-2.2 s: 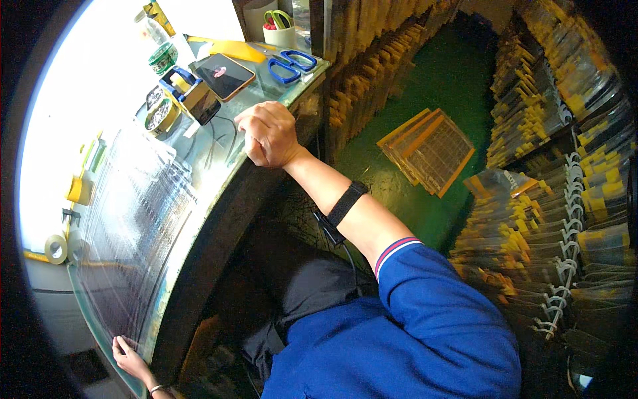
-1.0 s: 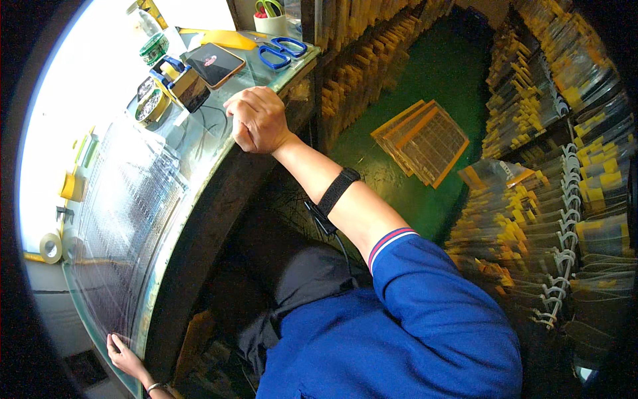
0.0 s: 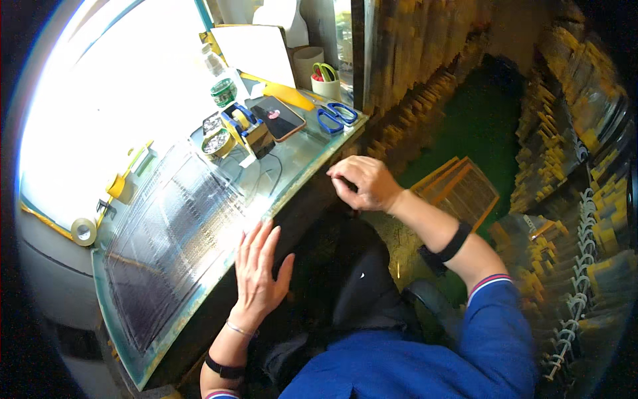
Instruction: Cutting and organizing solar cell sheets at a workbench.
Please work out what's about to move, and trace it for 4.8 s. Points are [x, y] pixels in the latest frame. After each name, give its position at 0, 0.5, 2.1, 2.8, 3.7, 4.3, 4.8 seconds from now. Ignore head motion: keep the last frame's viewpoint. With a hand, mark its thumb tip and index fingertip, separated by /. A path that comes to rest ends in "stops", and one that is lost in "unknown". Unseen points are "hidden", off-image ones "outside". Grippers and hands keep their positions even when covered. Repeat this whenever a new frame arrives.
orange-edged sheet sleeve labeled 18304: [467, 195] [467, 195] [467, 195] [467, 195] [467, 195] [466, 196] [467, 176]
orange-edged sheet sleeve labeled 19795: [439, 180] [439, 180] [439, 180] [439, 180] [439, 180] [436, 187] [429, 196]
yellow-edged clear sleeve labeled 9506: [422, 184] [422, 184] [422, 184] [422, 184] [429, 183] [436, 175] [434, 155]
left hand: [286, 258]/[277, 229] [344, 236]/[350, 206] [433, 209]/[430, 207] [431, 174]/[428, 173] [423, 189]/[415, 184] [431, 184]/[430, 182] [424, 161]/[424, 158]
right hand: [341, 179]/[343, 174] [481, 188]/[484, 184] [459, 255]/[459, 256] [479, 256]/[480, 260] [468, 247]/[471, 248] [470, 225]/[470, 230] [482, 192]/[481, 194]

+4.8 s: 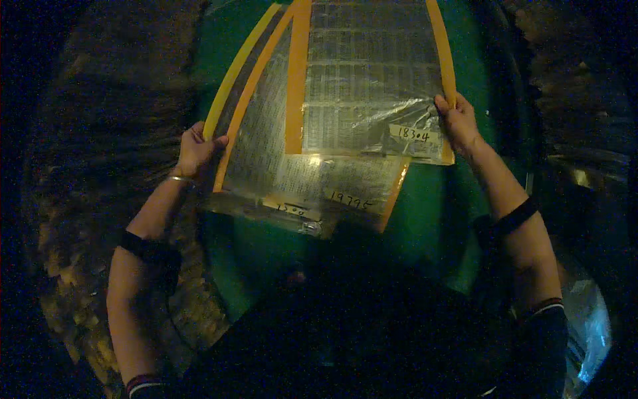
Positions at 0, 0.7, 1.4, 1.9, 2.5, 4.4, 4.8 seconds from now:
orange-edged sheet sleeve labeled 18304: [369, 70] [377, 33] [367, 34] stops
orange-edged sheet sleeve labeled 19795: [304, 170] [351, 139] [343, 121] [338, 126] [350, 123] [363, 125] [370, 126]
yellow-edged clear sleeve labeled 9506: [237, 95] [271, 86] [271, 86] [271, 86] [271, 86] [285, 124] [280, 123]
left hand: [225, 138]/[221, 127] [294, 152]/[282, 152] [261, 124]/[252, 131] [240, 149]/[249, 146] [267, 167]/[271, 164] [264, 122]/[246, 118] [265, 123]/[258, 128]
right hand: [436, 97]/[435, 97] [456, 62]/[440, 63] [389, 165]/[384, 169] [390, 168]/[389, 174] [399, 167]/[396, 172] [399, 168]/[407, 158] [365, 188]/[367, 185]

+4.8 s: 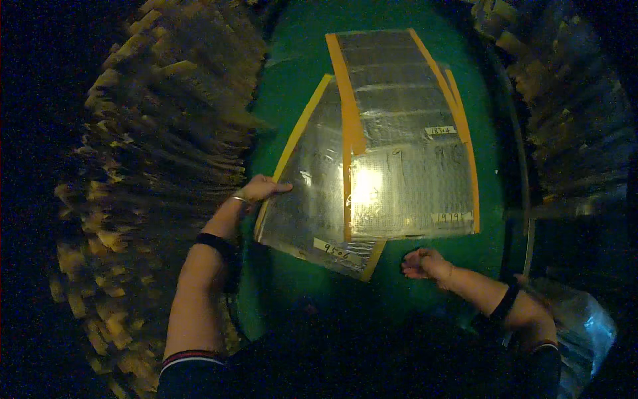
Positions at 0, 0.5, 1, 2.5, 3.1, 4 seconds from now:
yellow-edged clear sleeve labeled 9506: [314, 185] [292, 191] [358, 83] [380, 119] [392, 142] [371, 128]
dark patterned film sheet: [314, 185] [272, 205] [345, 96] [380, 126] [391, 145] [398, 166]
left hand: [292, 188]/[283, 195] [208, 177]/[185, 182] [254, 145]/[239, 145] [337, 208]/[333, 206] [371, 219]/[365, 217] [291, 118]/[300, 124]
right hand: [407, 260]/[408, 257] [349, 278]/[338, 282] [404, 165]/[410, 152] [406, 220]/[400, 218] [398, 225]/[390, 217] [414, 211]/[422, 202]

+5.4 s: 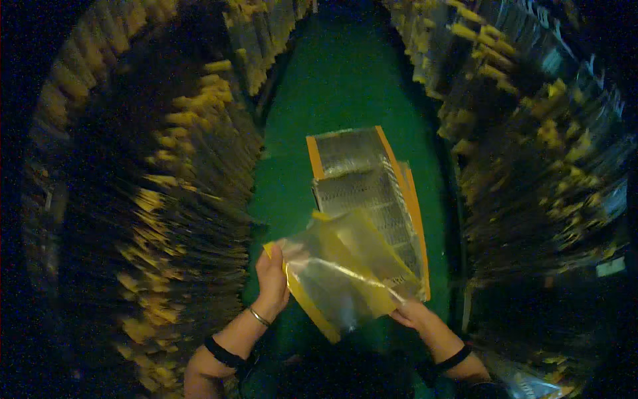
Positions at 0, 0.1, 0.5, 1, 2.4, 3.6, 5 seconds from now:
yellow-edged clear sleeve labeled 9506: [344, 271] [338, 288] [350, 330] [330, 297] hidden hidden hidden
left hand: [278, 245]/[288, 243] [270, 256]/[280, 255] [297, 342]/[298, 332] unknown
right hand: [399, 299]/[380, 287] [381, 307]/[379, 282] [392, 305]/[394, 304] [408, 362]/[378, 327] unknown

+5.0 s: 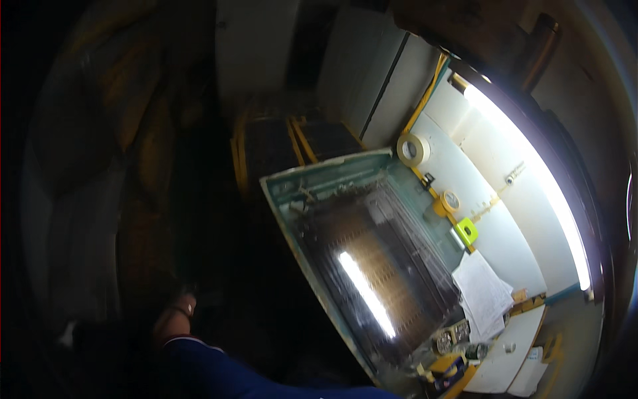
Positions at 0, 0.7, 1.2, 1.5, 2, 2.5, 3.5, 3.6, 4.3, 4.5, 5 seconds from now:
yellow-edged clear sleeve labeled 9506: hidden hidden hidden hidden hidden [377, 188] [366, 228] [368, 230] [373, 226] [370, 227] [366, 225]
black padded office chair: [135, 354] hidden hidden hidden hidden hidden [186, 388] [186, 388] [187, 393] outside outside
left hand: [197, 301]/[195, 297] [233, 232]/[229, 230] [259, 165]/[258, 163] [269, 167]/[270, 167] [276, 167]/[289, 171] [286, 120]/[305, 147] [320, 177]/[325, 181] [321, 178]/[326, 182] [321, 178]/[327, 181] [319, 174]/[325, 176] [314, 171]/[319, 171]

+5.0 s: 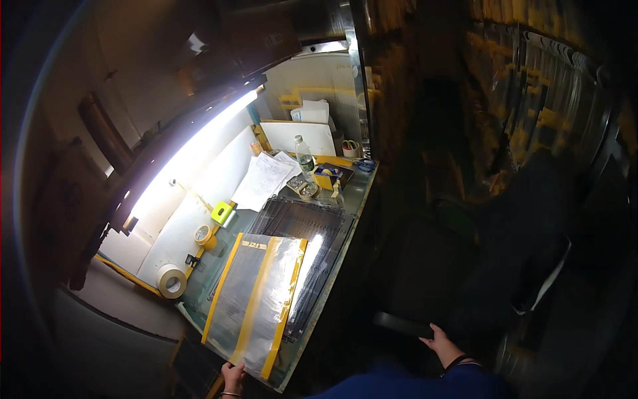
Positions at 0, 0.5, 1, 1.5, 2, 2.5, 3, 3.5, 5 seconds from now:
yellow-edged clear sleeve labeled 9506: [255, 299] [258, 298] [258, 298] [258, 298] [258, 298] [258, 298] [258, 298] [259, 300] [268, 295]
black padded office chair: [469, 264] [463, 261] [461, 231] [465, 230] [467, 207] [471, 200] [476, 199] [473, 180] hidden
left hand: [240, 363]/[236, 360] [341, 340]/[342, 331] [372, 305]/[374, 312] [382, 297]/[377, 305] [417, 278]/[415, 289] [425, 258]/[419, 270] [386, 247]/[383, 241] [299, 295]/[298, 294] [330, 265]/[320, 259]
right hand: [432, 323]/[430, 325] [494, 258]/[504, 248] [518, 234]/[541, 217] [533, 226]/[538, 224] [522, 186]/[525, 180] [536, 169]/[540, 166] [532, 171]/[544, 162] [365, 219]/[365, 211] [333, 215]/[339, 226]

